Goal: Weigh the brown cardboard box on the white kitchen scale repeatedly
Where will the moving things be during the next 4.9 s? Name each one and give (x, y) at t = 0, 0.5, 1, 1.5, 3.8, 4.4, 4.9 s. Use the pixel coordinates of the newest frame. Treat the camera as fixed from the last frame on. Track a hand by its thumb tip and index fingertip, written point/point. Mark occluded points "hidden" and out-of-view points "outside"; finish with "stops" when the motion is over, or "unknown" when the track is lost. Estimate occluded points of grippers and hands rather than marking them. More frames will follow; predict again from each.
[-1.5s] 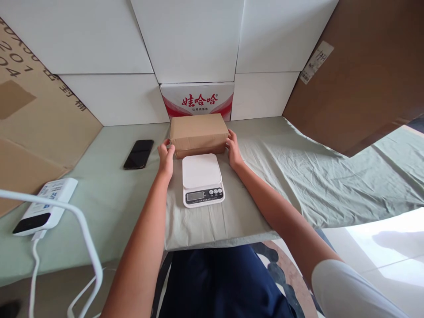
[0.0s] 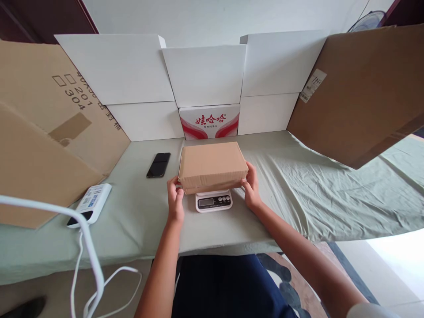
small brown cardboard box: (213, 167) (213, 166) (213, 166) (213, 166) (208, 149) stops
left hand: (180, 189)/(181, 177) (179, 186)/(184, 176) (178, 186)/(184, 175) (176, 185)/(181, 174) (181, 157)/(188, 154) (177, 157)/(187, 154) (170, 159)/(182, 156)
right hand: (241, 179)/(243, 163) (241, 177)/(243, 159) (240, 176)/(242, 159) (242, 174)/(244, 159) (227, 156)/(231, 142) (229, 157)/(227, 147) (234, 155)/(236, 146)

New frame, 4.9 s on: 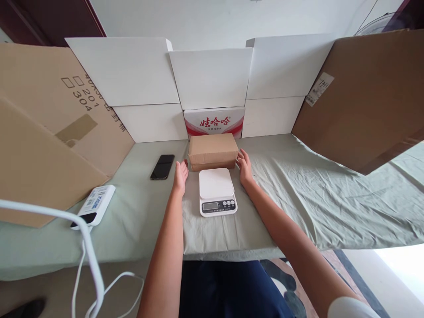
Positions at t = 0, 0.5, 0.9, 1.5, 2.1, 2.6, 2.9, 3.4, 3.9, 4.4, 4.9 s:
small brown cardboard box: (213, 152) (213, 152) (213, 152) (214, 151) (215, 149) (219, 169) stops
left hand: (175, 161)/(186, 158) (179, 161)/(190, 158) (180, 161)/(191, 159) (181, 161)/(189, 159) (181, 173)/(185, 163) (180, 199)/(187, 185) (180, 198)/(187, 184) (179, 199)/(186, 185) (179, 199)/(186, 185) (179, 199)/(184, 184) (178, 199)/(183, 184)
right hand: (239, 158)/(241, 149) (237, 159)/(237, 150) (236, 160)/(235, 150) (234, 161)/(235, 147) (239, 172)/(246, 152) (245, 189)/(250, 168) (245, 188)/(249, 168) (245, 188)/(249, 168) (245, 187)/(250, 168) (246, 186)/(253, 167) (247, 184)/(252, 167)

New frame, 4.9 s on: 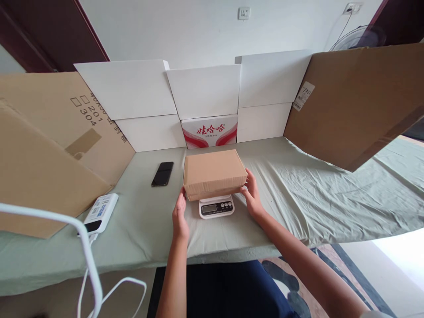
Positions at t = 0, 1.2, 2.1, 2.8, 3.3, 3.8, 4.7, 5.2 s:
small brown cardboard box: (215, 174) (214, 175) (215, 175) (214, 175) (214, 171) (209, 154) stops
right hand: (242, 186)/(245, 170) (243, 185)/(244, 171) (243, 184)/(244, 171) (243, 184)/(243, 171) (241, 181)/(242, 163) (226, 163)/(231, 150) (229, 162)/(233, 152) (229, 163)/(232, 153)

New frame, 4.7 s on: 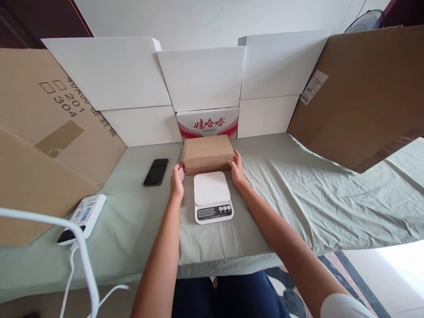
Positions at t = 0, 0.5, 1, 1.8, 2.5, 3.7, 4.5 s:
small brown cardboard box: (208, 154) (208, 154) (208, 152) (210, 173) stops
left hand: (172, 166)/(181, 161) (173, 166)/(183, 162) (176, 167)/(184, 162) (170, 215)/(177, 195) (168, 214)/(178, 194) stops
right hand: (229, 161)/(233, 150) (229, 161)/(232, 151) (228, 163)/(230, 150) (240, 195)/(240, 174) (240, 195)/(241, 176) (242, 191)/(241, 175) (243, 191)/(243, 174)

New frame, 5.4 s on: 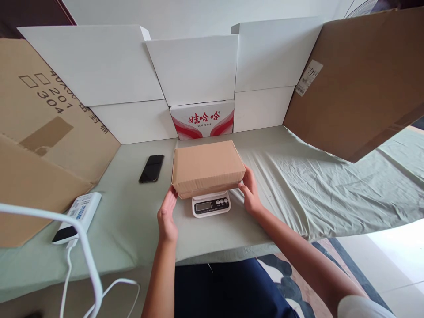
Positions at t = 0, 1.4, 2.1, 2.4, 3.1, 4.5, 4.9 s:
small brown cardboard box: (208, 169) (204, 145) (203, 149) (203, 149) (203, 149) (207, 165) (207, 168)
left hand: (161, 208)/(172, 187) (173, 158)/(179, 156) (153, 163)/(163, 157) (162, 162)/(171, 157) (166, 161)/(175, 159) (168, 202)/(174, 185) (168, 204)/(175, 188)
right hand: (239, 182)/(239, 166) (225, 153)/(229, 141) (235, 152)/(238, 145) (231, 153)/(232, 147) (228, 155)/(228, 148) (240, 187)/(241, 165) (239, 187)/(239, 167)

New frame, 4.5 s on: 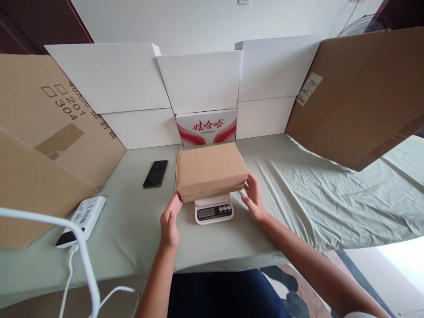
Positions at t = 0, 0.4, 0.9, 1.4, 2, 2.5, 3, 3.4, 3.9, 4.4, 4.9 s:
small brown cardboard box: (211, 171) (211, 174) (211, 174) (210, 174) (206, 151) (207, 155) (207, 155) (207, 155) (207, 155) (208, 152) (217, 174)
left hand: (172, 208)/(178, 191) (172, 210)/(178, 194) (140, 212)/(157, 192) (171, 207)/(179, 193) (174, 164)/(184, 163) (168, 165)/(180, 163) (171, 166)/(184, 165) (172, 166)/(183, 164) (173, 166)/(184, 164) (171, 170)/(182, 165) (171, 215)/(183, 196)
right hand: (243, 194)/(244, 172) (242, 194)/(243, 174) (255, 184)/(259, 168) (242, 190)/(240, 172) (226, 162)/(229, 151) (229, 162)/(232, 153) (229, 163)/(232, 154) (230, 163)/(232, 154) (229, 163)/(232, 154) (231, 165)/(234, 154) (248, 199)/(251, 179)

